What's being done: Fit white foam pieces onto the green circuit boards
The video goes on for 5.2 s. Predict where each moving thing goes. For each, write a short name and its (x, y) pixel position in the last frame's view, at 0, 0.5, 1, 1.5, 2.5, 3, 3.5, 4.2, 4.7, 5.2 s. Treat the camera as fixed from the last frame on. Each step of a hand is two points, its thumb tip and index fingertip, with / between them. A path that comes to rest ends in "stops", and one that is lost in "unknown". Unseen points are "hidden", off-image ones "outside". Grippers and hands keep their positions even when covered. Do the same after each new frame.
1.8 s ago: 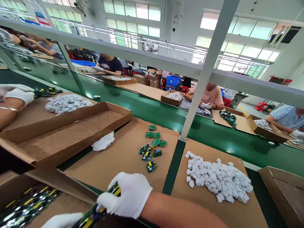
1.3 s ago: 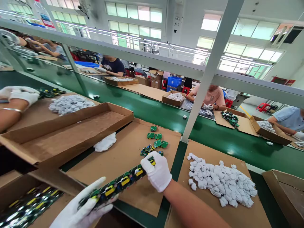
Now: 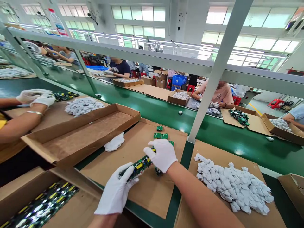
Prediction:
green circuit board strip with yellow components: (139, 167) (133, 165) (134, 174) hidden hidden hidden hidden hidden hidden hidden
green circuit board strip with yellow components: (40, 203) (40, 203) (40, 203) (40, 203) (40, 203) (42, 224) outside (79, 217) (112, 192) (114, 180)
green circuit board strip with yellow components: (36, 198) (36, 198) (36, 198) (36, 198) (36, 198) (38, 216) (39, 225) (65, 221) (52, 214) (77, 197)
left hand: (136, 166)/(132, 163) (131, 165)/(132, 161) (130, 156)/(134, 167) (130, 157)/(131, 148) unknown
right hand: (145, 148)/(150, 147) (150, 140)/(149, 145) (131, 161)/(139, 172) (150, 154)/(151, 146) (144, 165)/(138, 163) (145, 166)/(139, 164) (147, 165)/(140, 164) (101, 194)/(107, 168) (130, 159)/(139, 163) (129, 156)/(141, 162)

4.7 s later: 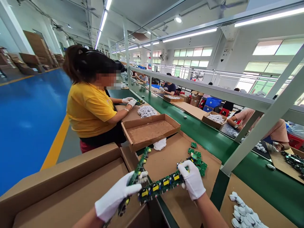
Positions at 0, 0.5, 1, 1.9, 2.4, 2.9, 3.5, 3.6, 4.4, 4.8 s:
green circuit board strip with yellow components: (162, 185) (165, 176) (170, 167) (175, 168) (176, 175) (175, 180) (177, 163) hidden hidden hidden
green circuit board strip with yellow components: (134, 179) (143, 176) (152, 165) (161, 161) (169, 167) (169, 171) (168, 154) (166, 152) (176, 151) (178, 144)
left hand: (144, 186)/(147, 174) (156, 178)/(152, 172) (163, 168)/(158, 164) (170, 166)/(166, 163) (177, 173)/(177, 169) (177, 178)/(177, 175) (176, 160)/(174, 158) (175, 155)/(174, 154) (182, 156)/(182, 151) (183, 153)/(182, 148)
right hand: (178, 164)/(182, 170) (180, 161)/(185, 171) (182, 155)/(185, 155) (185, 153)/(186, 165) (179, 157)/(184, 167) (175, 163)/(181, 172) (184, 151)/(184, 158) (183, 154)/(183, 152) (184, 153)/(187, 158) (193, 147)/(191, 149)

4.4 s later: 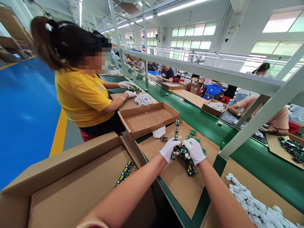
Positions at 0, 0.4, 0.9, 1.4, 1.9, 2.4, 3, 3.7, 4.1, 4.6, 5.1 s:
green circuit board strip with yellow components: (175, 138) (178, 132) (186, 146) (180, 152) (188, 142) (177, 153) (176, 152) (176, 153) (176, 158) (176, 166) (178, 149)
left hand: (181, 143)/(181, 138) (182, 141)/(181, 135) (180, 154)/(181, 137) (175, 156)/(177, 146) (161, 143)/(163, 137) (165, 153)/(166, 145) (167, 148)/(166, 147) (172, 148)/(171, 148) unknown
right hand: (183, 141)/(186, 145) (192, 134)/(190, 137) (192, 136)/(191, 141) (185, 153)/(185, 147) (197, 146)/(199, 140) (193, 141)/(193, 147) (191, 138)/(191, 146) (184, 139)/(187, 148) (188, 135)/(191, 145) (184, 140)/(184, 151) (182, 145)/(183, 142)

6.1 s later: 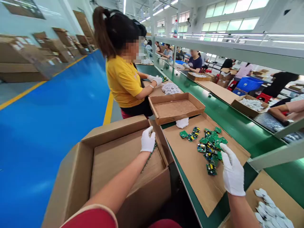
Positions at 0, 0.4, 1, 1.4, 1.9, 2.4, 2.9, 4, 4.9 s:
green circuit board strip with yellow components: (149, 156) (147, 153) (177, 163) (192, 153) (195, 148) (199, 150) (197, 165) (207, 145) hidden
left hand: (155, 134)/(153, 128) (151, 157)/(148, 152) (179, 171)/(186, 156) (180, 148)/(180, 142) (189, 145)/(185, 144) (193, 145)/(191, 147) (205, 156)/(198, 162) (206, 132)/(204, 138) (196, 142)/(197, 132)
right hand: (223, 153)/(221, 145) (218, 155)/(216, 148) (186, 152)/(188, 157) (211, 145)/(210, 153) (209, 138)/(208, 141) (211, 136)/(212, 146) (200, 144)/(205, 155) (209, 140)/(209, 141) (201, 156)/(207, 143)

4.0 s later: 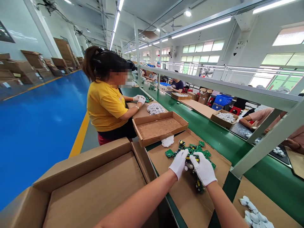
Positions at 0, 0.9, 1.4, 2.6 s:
brown cardboard divider sheet: (97, 193) (97, 193) (97, 193) (42, 218)
left hand: (189, 148)/(188, 154) (183, 160)/(182, 149) (109, 177)/(100, 172) (6, 214)/(20, 195)
right hand: (192, 156)/(193, 156) (188, 174)/(193, 159) (192, 174)/(195, 164) (201, 178)/(199, 171)

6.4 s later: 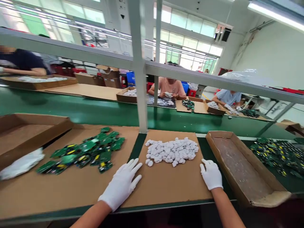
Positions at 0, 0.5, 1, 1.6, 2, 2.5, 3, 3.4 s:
small green circuit board: (105, 167) (105, 167) (105, 167) (105, 167) (105, 167) (127, 147) (166, 168) (165, 172)
right hand: (202, 163)/(201, 160) (203, 164)/(201, 160) (204, 155)/(203, 151) (193, 145)/(192, 142) (192, 145)/(192, 142) (193, 144)/(192, 141) (184, 154)/(181, 151) (179, 161)/(178, 161)

